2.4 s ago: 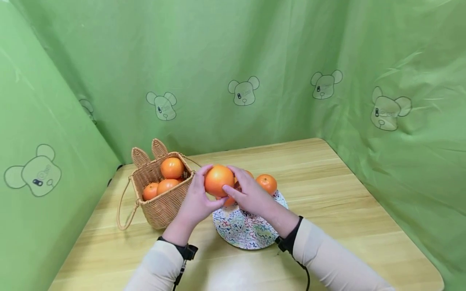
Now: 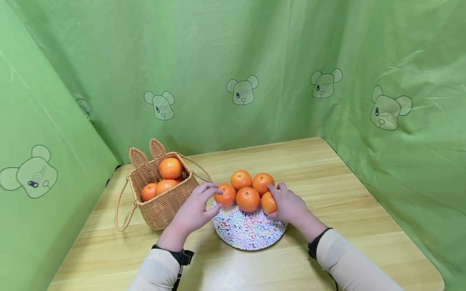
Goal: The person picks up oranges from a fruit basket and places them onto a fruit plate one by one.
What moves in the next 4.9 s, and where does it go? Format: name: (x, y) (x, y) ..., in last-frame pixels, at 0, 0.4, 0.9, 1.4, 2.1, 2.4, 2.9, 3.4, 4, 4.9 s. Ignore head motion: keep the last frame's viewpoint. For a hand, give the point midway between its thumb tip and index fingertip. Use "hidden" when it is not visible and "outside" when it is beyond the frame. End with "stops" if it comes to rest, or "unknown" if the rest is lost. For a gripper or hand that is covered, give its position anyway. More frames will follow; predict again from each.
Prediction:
orange: (167, 188) (167, 188) (167, 188) (167, 188) (167, 188) (168, 186) (168, 185) (164, 182) (173, 162) (230, 189)
left hand: (223, 200) (222, 199) (210, 188) (172, 172) (169, 179) (174, 181) (172, 181) (167, 177) (176, 161) (233, 190)
right hand: (269, 200) (268, 198) (258, 183) (240, 186) (224, 199) (222, 203) (223, 204) (224, 204) (226, 196) (232, 182)

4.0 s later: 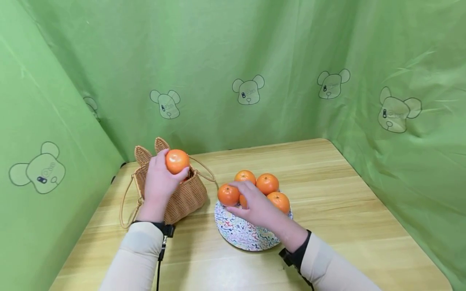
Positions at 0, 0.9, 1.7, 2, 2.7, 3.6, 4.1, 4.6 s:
orange: (177, 162) (233, 189) (237, 194) (232, 204) (225, 214) stops
left hand: (181, 160) (237, 190) (225, 185) (219, 184) (219, 189) (219, 190) (217, 188) (201, 176)
right hand: (230, 196) (235, 182) (234, 189) (231, 201) (222, 212) (222, 211) (223, 208) (222, 203)

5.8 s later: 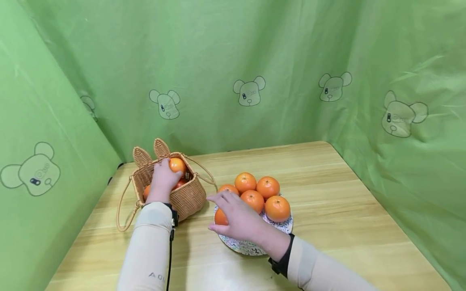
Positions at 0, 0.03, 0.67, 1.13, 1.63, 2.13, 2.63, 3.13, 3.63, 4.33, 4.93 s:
orange: (175, 167) (175, 167) (178, 170) (176, 167) (175, 163) (212, 180) (231, 193) (240, 195) (249, 221) (246, 225) (246, 225)
left hand: (177, 165) (177, 165) (181, 167) (177, 165) (178, 161) (214, 180) (232, 195) (229, 191) (222, 189) stops
right hand: (210, 211) (210, 211) (214, 211) (216, 209) (219, 204) (227, 190) (231, 189) (240, 193) (247, 217) (244, 224) (243, 225)

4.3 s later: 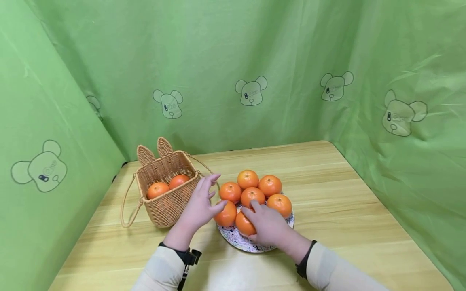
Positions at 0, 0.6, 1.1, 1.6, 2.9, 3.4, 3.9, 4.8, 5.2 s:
orange: hidden hidden hidden hidden hidden hidden hidden (201, 168) (232, 186)
left hand: (225, 189) (223, 188) (217, 184) (184, 166) unknown
right hand: (245, 222) (245, 222) (242, 211) (235, 202) (229, 202) (231, 202) (235, 202) (237, 189) (238, 184)

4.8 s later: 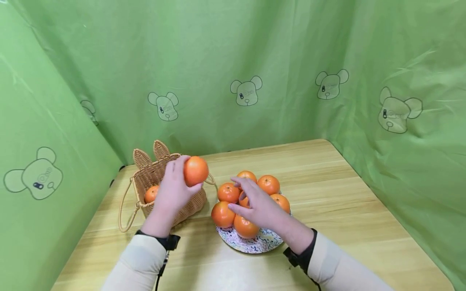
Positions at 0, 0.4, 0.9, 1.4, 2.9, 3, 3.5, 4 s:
orange: (195, 171) (226, 188) (236, 194) (256, 203) (270, 227) stops
left hand: (197, 171) (226, 190) (236, 198) (220, 190) (220, 195) (220, 195) (219, 194) (200, 180)
right hand: (231, 192) (232, 186) (233, 192) (256, 202) (265, 226) (266, 225) (263, 206) (251, 184)

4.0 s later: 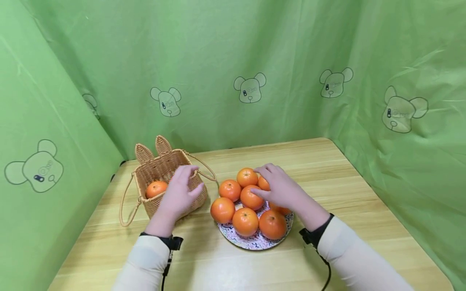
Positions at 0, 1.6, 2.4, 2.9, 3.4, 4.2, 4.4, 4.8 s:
orange: hidden hidden hidden hidden hidden (176, 158) (183, 156) (224, 172)
left hand: (203, 176) (192, 184) unknown
right hand: (254, 181) (234, 173) (235, 174) (235, 174) (237, 175) (237, 175) (236, 174) (235, 171)

